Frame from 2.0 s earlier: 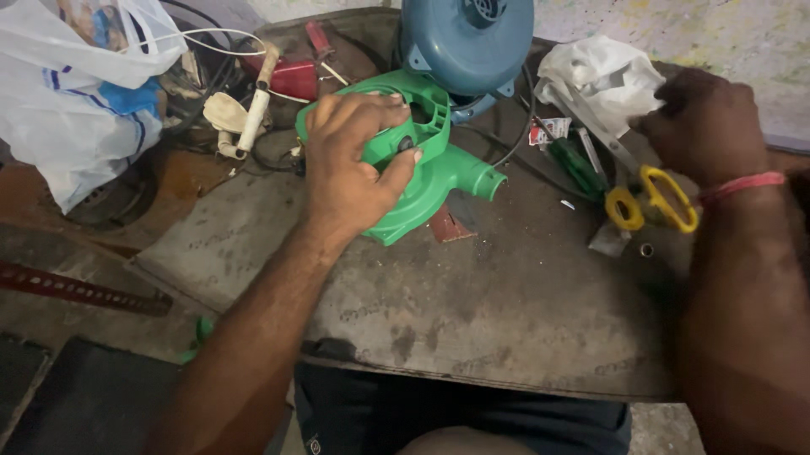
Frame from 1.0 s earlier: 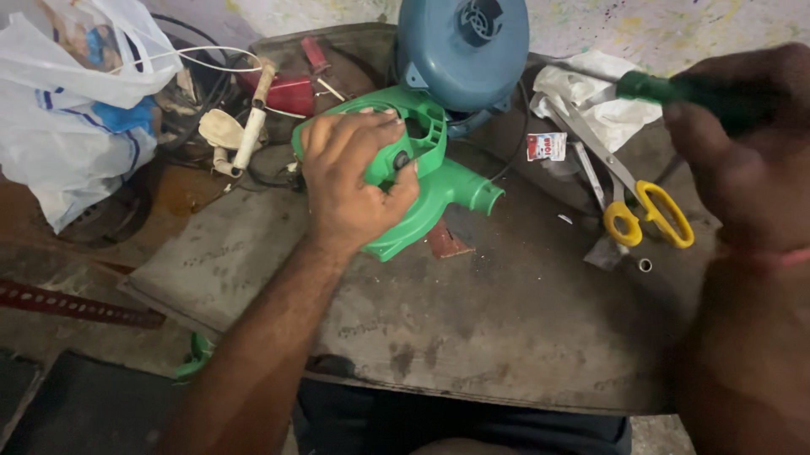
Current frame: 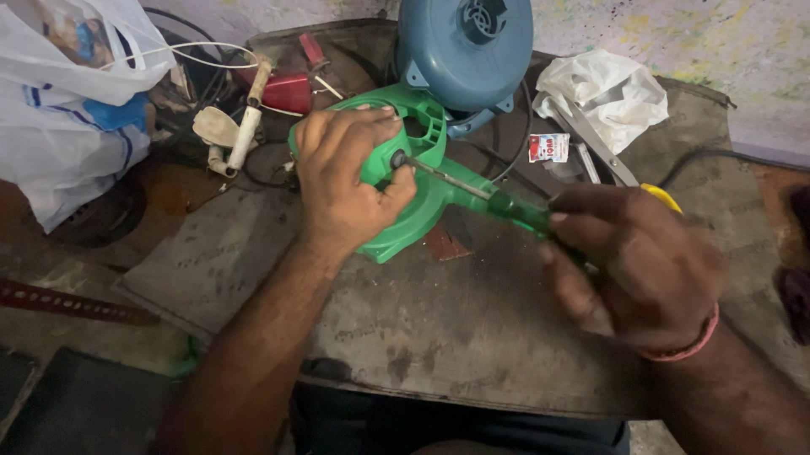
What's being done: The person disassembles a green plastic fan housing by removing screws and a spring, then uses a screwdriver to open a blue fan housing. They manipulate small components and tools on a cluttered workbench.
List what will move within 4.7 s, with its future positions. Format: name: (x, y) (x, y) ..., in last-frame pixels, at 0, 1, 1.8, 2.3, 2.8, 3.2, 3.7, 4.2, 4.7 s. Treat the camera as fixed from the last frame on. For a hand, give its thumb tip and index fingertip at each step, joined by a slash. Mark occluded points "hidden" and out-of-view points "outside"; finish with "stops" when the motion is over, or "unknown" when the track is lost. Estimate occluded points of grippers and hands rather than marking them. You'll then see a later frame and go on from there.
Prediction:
green-handled screwdriver: (506, 206) (510, 191) (506, 182) (504, 192) (494, 194) (496, 196) (491, 198) (498, 197) (498, 192)
right hand: (544, 230)/(560, 218) (551, 213)/(577, 179) (548, 209)/(574, 173) (541, 217)/(569, 193) (531, 235)/(537, 204) (526, 227)/(557, 189) (526, 232)/(544, 196) stops

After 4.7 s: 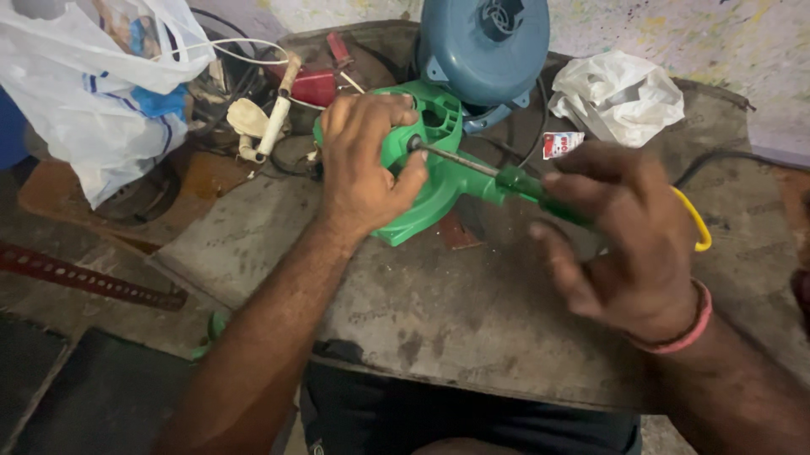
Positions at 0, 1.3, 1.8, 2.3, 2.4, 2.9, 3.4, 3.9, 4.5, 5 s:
green-handled screwdriver: (511, 179) (510, 178) (522, 167) (512, 177) (522, 166) (512, 175) (520, 169) (504, 187) (510, 187) (509, 192)
right hand: (542, 217)/(559, 181) (546, 208)/(563, 181) (564, 181)/(570, 170) (552, 203)/(570, 173) (564, 183)/(575, 175) (559, 211)/(567, 174) (557, 189)/(567, 182) (532, 223)/(559, 190) (529, 221)/(545, 186) (527, 212)/(550, 217)

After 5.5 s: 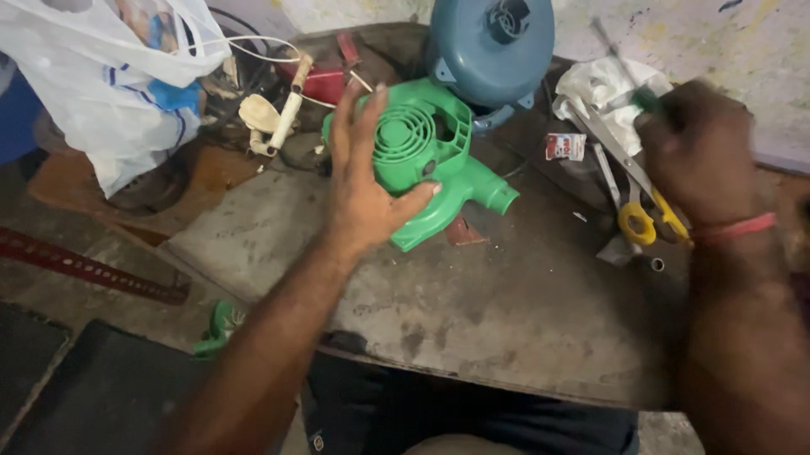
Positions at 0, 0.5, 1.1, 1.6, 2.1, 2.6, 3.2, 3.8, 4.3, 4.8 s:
green plastic blower housing: (424, 158) (410, 159) (371, 127) (373, 134) (378, 137) (381, 136) stops
green-handled screwdriver: (643, 97) (618, 126) (580, 168) stops
left hand: (434, 184)/(379, 91) (378, 142)/(329, 89) (288, 140)/(322, 101) (313, 144)/(326, 118) (319, 144)/(340, 123) (318, 146)/(332, 119) (318, 146)/(333, 120) (323, 145)/(335, 118) (323, 145)/(335, 119) (326, 149)/(326, 114)
right hand: (633, 124)/(647, 119) (549, 139)/(560, 139) (403, 175)/(411, 151) (415, 172)/(413, 150) (425, 142)/(422, 190) (422, 155)/(420, 186) (422, 149)/(420, 172) (423, 158)/(424, 176) (423, 170)/(424, 165) (424, 165)/(417, 158)

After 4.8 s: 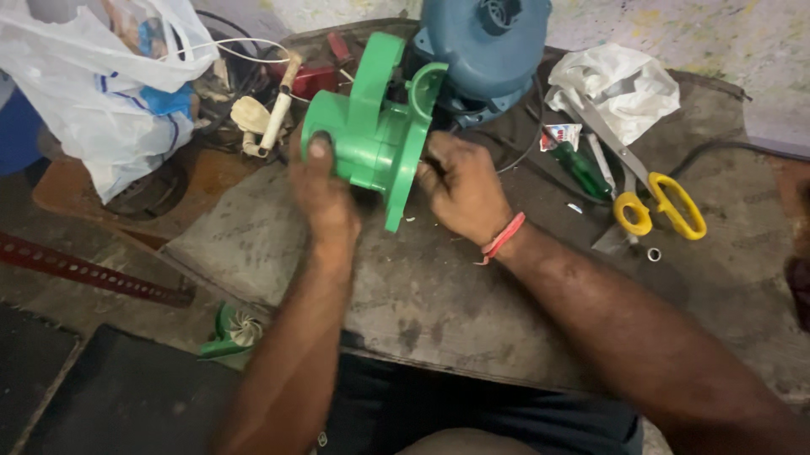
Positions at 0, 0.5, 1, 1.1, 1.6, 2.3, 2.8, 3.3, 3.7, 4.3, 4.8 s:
green plastic blower housing: (375, 131) (404, 117) (802, 45) (807, 58) (779, 113) (763, 124) stops
blue blower with black cord: (483, 53) (483, 53) (483, 53) (483, 53) (483, 53) (498, 40) (679, 57) (663, 65) (513, 88) (501, 70) (507, 74)
left hand: (318, 147)/(319, 112) (355, 158)/(328, 72) (354, 133)/(349, 115) (345, 144)/(340, 130) (398, 125)/(385, 100) (484, 33)/(460, 39) (630, 90)/(631, 90) (591, 89)/(605, 89) (471, 124)/(472, 104) (436, 134)/(430, 123) (468, 24)/(471, 7)
right hand: (417, 161)/(410, 153) (484, 138)/(464, 138) (693, 26)/(689, 24) (692, 35)/(688, 34) (697, 47)/(697, 49) (612, 118)/(618, 126) (617, 142)/(621, 147) (712, 112)/(708, 98) (575, 147)/(607, 65) (544, 141)/(582, 55) (549, 156)/(574, 60)

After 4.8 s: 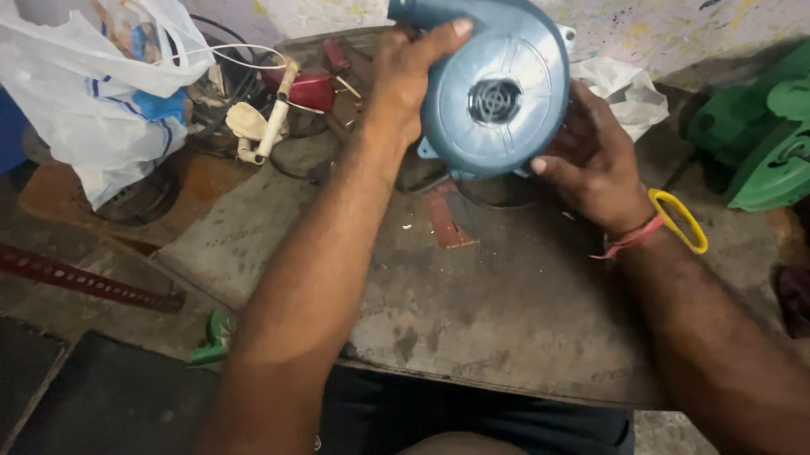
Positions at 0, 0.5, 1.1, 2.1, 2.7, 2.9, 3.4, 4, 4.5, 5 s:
green-handled screwdriver: (569, 176) (569, 176) (555, 171) hidden (482, 86) (491, 81) (521, 116) (526, 85) (535, 25) hidden
blue blower with black cord: (494, 88) (455, 80) (453, 78) (410, 123) (416, 129) (422, 130) (436, 131) (393, 132) (422, 138) (420, 131)
left hand: (456, 39)/(459, 22) (397, 54)/(393, 25) (399, 38)/(393, 12) (244, 125)/(288, 93) (275, 131)/(310, 108) (291, 139)/(293, 101) (404, 208)/(367, 134) (379, 69)/(377, 23) (373, 77)/(371, 46) (369, 65)/(368, 53)
right hand: (533, 166)/(557, 76) (582, 172)/(605, 155) (565, 188)/(583, 178) (546, 155)/(549, 130) (507, 151)/(531, 108) (508, 143)/(535, 86) (507, 117)/(513, 92) (487, 117)/(490, 96) (580, 77)/(603, 60) (555, 106)/(577, 96)

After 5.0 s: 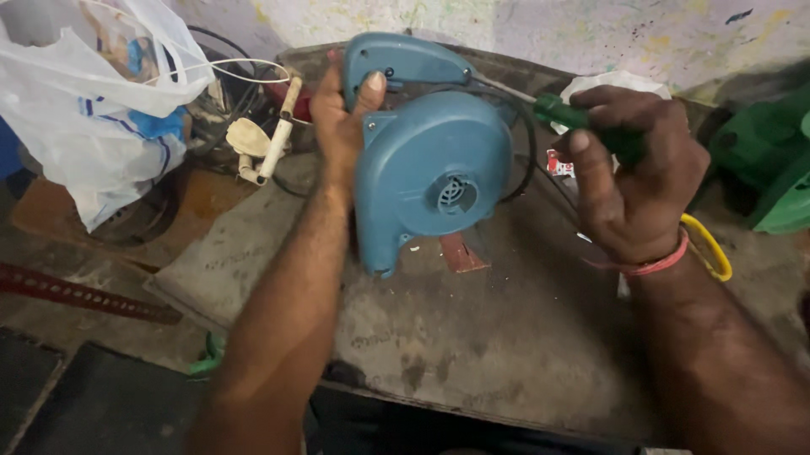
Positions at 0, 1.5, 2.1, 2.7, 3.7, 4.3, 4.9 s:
green-handled screwdriver: (554, 110) (545, 124) (553, 114) (545, 110) (544, 113) (541, 112) (540, 118)
blue blower with black cord: (430, 149) (442, 156) (447, 155) (439, 153) stops
left hand: (376, 80)/(376, 66) (400, 116)/(396, 77) (396, 122)/(405, 87) (386, 116)/(393, 91) (388, 108)/(386, 72) (390, 109)/(388, 77) (390, 114)/(390, 80)
right hand: (579, 129)/(604, 118) (597, 169)/(579, 173) (570, 142)/(588, 120) (569, 131)/(577, 128) (564, 142)/(582, 125) (549, 141)/(585, 111) (546, 154)/(576, 117)

